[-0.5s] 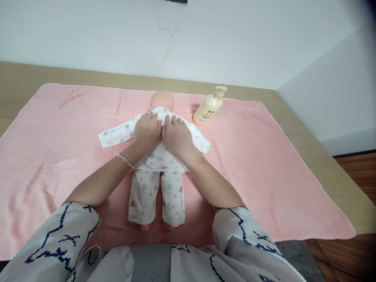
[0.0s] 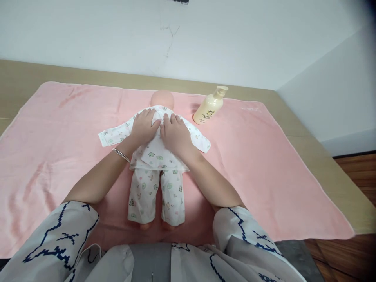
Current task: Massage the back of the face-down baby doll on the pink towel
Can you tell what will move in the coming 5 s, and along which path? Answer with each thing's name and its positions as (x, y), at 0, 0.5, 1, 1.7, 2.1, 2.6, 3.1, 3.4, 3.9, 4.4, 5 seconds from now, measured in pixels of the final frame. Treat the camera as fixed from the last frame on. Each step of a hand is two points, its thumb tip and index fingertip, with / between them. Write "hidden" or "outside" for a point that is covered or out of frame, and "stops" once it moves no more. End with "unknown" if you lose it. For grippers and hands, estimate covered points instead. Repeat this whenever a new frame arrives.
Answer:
left hand: (157, 120)/(156, 111) (159, 122)/(156, 113) (160, 124)/(159, 121) (158, 125)/(158, 119) (157, 121)/(156, 114) (157, 122)/(154, 111) (157, 125)/(153, 113) (157, 127)/(154, 119) (156, 132)/(156, 123) (158, 121)/(157, 112) (157, 118)/(157, 112)

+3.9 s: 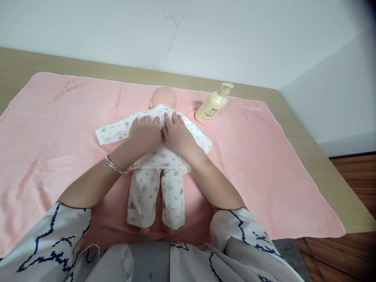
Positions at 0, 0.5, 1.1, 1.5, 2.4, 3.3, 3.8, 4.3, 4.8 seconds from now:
left hand: (157, 130)/(156, 120) (158, 118)/(158, 108) (157, 116)/(158, 108) (155, 110)/(156, 107) (149, 101)/(155, 99) (199, 66)/(207, 74) (160, 90)/(185, 96) unknown
right hand: (164, 128)/(164, 114) (166, 119)/(167, 108) (164, 120)/(168, 105) (162, 123)/(159, 109) (164, 120)/(160, 106) (214, 98)/(219, 80) (196, 97)/(193, 79) (160, 163)/(144, 117) (143, 185)/(124, 157)

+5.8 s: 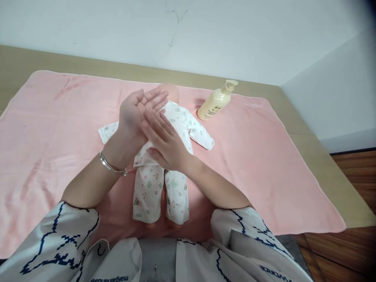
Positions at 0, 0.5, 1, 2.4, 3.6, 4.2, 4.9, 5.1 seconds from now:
right hand: (145, 149)/(133, 128) (164, 119)/(165, 106) (169, 119)/(169, 107) (172, 115)/(173, 105) (170, 119)/(170, 106) (171, 119)/(171, 107) (168, 126)/(170, 112) (169, 118)/(171, 106)

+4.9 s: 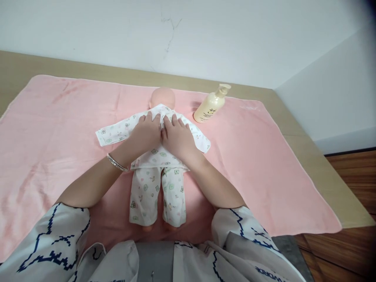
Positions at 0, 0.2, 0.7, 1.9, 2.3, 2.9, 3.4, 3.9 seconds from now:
left hand: (159, 127)/(163, 122) (158, 123)/(161, 119) (159, 122)/(159, 111) (158, 119)/(156, 111) (151, 109)/(153, 102) (153, 103)/(156, 98) (186, 72)/(192, 79) (212, 62)/(213, 77)
right hand: (164, 128)/(165, 115) (165, 121)/(166, 109) (166, 121)/(168, 109) (173, 115)/(172, 109) (160, 124)/(159, 109) (158, 126)/(158, 111) (212, 93)/(215, 72) (213, 101)/(220, 80)

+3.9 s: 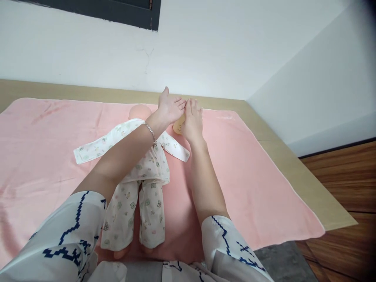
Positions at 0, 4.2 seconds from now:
left hand: (176, 86)/(183, 96) (142, 171)/(147, 138)

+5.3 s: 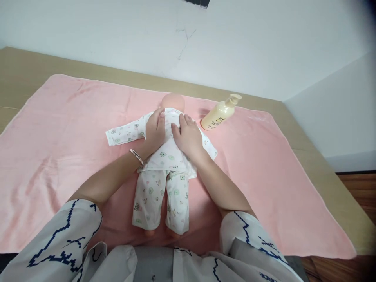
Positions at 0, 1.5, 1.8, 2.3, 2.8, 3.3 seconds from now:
left hand: (162, 113)/(166, 111) (169, 130)/(167, 118) (166, 125)/(165, 113) stops

